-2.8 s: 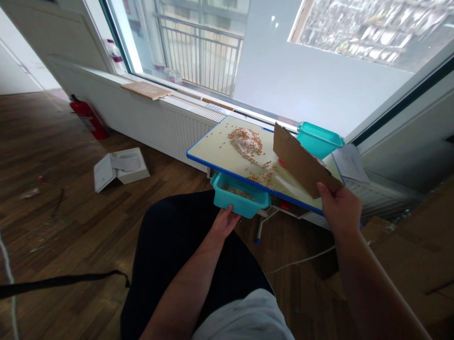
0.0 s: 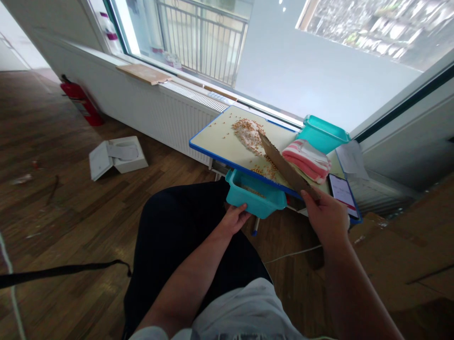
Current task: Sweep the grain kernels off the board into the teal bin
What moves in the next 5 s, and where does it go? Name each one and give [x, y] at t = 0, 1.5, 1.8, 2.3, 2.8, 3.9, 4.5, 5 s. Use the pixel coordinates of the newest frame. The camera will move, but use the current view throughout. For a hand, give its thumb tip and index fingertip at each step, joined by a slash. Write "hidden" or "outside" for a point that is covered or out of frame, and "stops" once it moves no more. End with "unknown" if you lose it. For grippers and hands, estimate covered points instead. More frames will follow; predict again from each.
teal plastic bin: [255, 195] [259, 197] [255, 195] [253, 194] [251, 193] [250, 191] [245, 190] [242, 188]
brown cardboard piece: [285, 168] [277, 167] [275, 167] [274, 166] [274, 166] [288, 172] [269, 168] [263, 166]
pile of grain kernels: [251, 138] [246, 138] [246, 139] [246, 138] [244, 137] [249, 136] [242, 136] [240, 135]
left hand: [246, 204]/[243, 194] [251, 205]/[247, 193] [248, 203]/[243, 192] [247, 202]/[242, 191] [246, 200]/[241, 190] [244, 199]/[239, 191] [240, 196]/[234, 187] [238, 196]/[233, 186]
right hand: [302, 192]/[303, 183] [290, 192]/[292, 187] [288, 192]/[289, 187] [285, 191]/[285, 189] [288, 191]/[287, 191] [300, 196]/[301, 196] [279, 195]/[281, 199] [272, 192]/[275, 189]

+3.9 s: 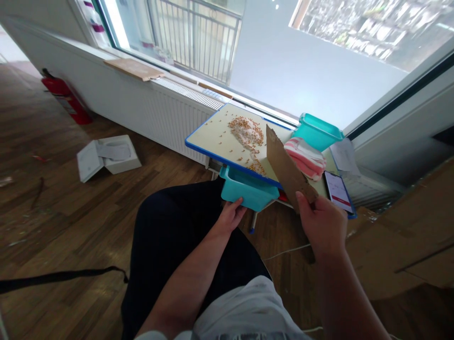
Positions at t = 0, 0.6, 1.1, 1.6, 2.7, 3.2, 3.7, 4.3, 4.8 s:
teal plastic bin: [249, 190] [243, 188] [241, 187] [236, 185] [226, 179] [230, 180] [222, 178] stops
brown cardboard piece: [287, 170] [269, 167] [262, 164] [257, 163] [245, 159] [253, 154] [237, 109] [225, 75] [230, 97]
pile of grain kernels: [248, 134] [241, 134] [238, 133] [236, 132] [252, 132] [246, 131] stops
left hand: [243, 198]/[238, 189] [238, 195]/[232, 185] [236, 195]/[231, 185] [233, 193]/[229, 184] [224, 187]/[219, 181] [225, 188]/[220, 182] [217, 186]/[213, 181] [213, 183]/[208, 176] [214, 184]/[209, 177]
right hand: [299, 193]/[300, 193] [279, 193]/[281, 197] [273, 190]/[275, 187] [266, 188]/[268, 188] [255, 184]/[256, 188] [275, 185]/[277, 179] unknown

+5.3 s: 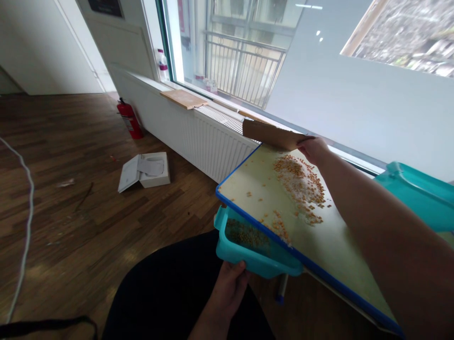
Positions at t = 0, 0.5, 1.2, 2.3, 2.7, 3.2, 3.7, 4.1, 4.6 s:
teal plastic bin: [255, 246] [256, 245] [255, 245] [242, 236] [233, 230] [235, 233] [242, 242] [250, 248] [258, 254]
brown cardboard piece: [275, 135] [274, 140] [270, 146] [261, 162] [258, 170] [259, 181] [260, 192] [262, 205] [265, 215]
pile of grain kernels: [300, 186] [300, 185] [300, 184] [303, 192] [304, 197] [306, 199] [309, 203] [311, 205] [309, 193]
left hand: [244, 262]/[239, 239] [243, 261]/[239, 239] [243, 261]/[238, 240] [231, 253]/[229, 237] [220, 245]/[221, 232] [221, 246]/[223, 233] [226, 252]/[228, 239] [233, 257]/[234, 245] [243, 263]/[241, 246]
right hand: [294, 144]/[302, 139] [295, 147]/[301, 138] [294, 151]/[298, 143] [289, 161]/[290, 156] [286, 168]/[288, 164] [285, 170]/[291, 170] [292, 180]/[292, 179] [303, 190]/[298, 187] [307, 204]/[304, 200]

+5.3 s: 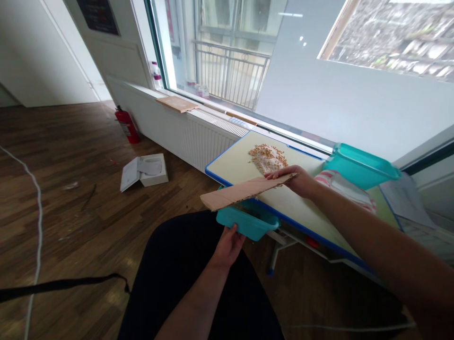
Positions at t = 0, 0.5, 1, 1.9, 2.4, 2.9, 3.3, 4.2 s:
teal plastic bin: [247, 220] [252, 224] [260, 228] [268, 234] [264, 227] [258, 224] stops
brown cardboard piece: [245, 191] [250, 198] [256, 205] [263, 217] [288, 177] [285, 166] [301, 144] [286, 163]
pile of grain kernels: [268, 159] [276, 163] [277, 165] [297, 173] stops
left hand: [236, 224]/[234, 214] [242, 227]/[239, 216] [250, 231]/[244, 216] [253, 234]/[249, 220] [252, 232]/[250, 219] [247, 231]/[250, 222] [243, 232]/[249, 229] [243, 232]/[249, 229]
right hand: [273, 182]/[274, 180] [282, 189]/[281, 187] [288, 194]/[287, 193] [300, 209]/[297, 207] [320, 172]/[317, 171] [320, 170]/[315, 169] [327, 172]/[332, 170] [311, 175]/[312, 172]

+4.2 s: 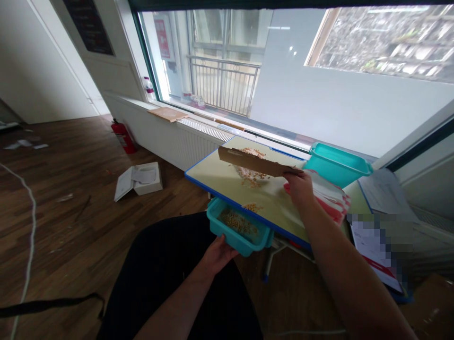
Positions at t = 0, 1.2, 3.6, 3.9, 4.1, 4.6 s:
brown cardboard piece: [260, 163] [308, 170] hidden hidden [276, 165] [272, 165]
pile of grain kernels: [251, 173] [251, 173] hidden hidden [242, 177] [242, 177]
right hand: [282, 174]/[284, 171] [341, 170]/[345, 174] unknown

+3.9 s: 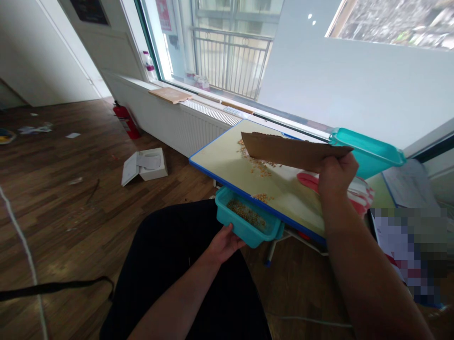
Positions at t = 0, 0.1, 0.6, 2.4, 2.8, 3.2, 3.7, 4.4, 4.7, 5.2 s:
teal plastic bin: [249, 218] [249, 219] [249, 218] [235, 207] stops
brown cardboard piece: hidden [292, 152] [288, 151] [277, 150] [276, 151] hidden hidden [273, 162] [272, 164] [271, 167]
pile of grain kernels: hidden [257, 164] [257, 164] [254, 165] [256, 165] hidden hidden [255, 147] [253, 147] [253, 151]
left hand: [232, 224]/[238, 219] [232, 224]/[238, 219] [233, 224]/[238, 219] [224, 215]/[226, 207] stops

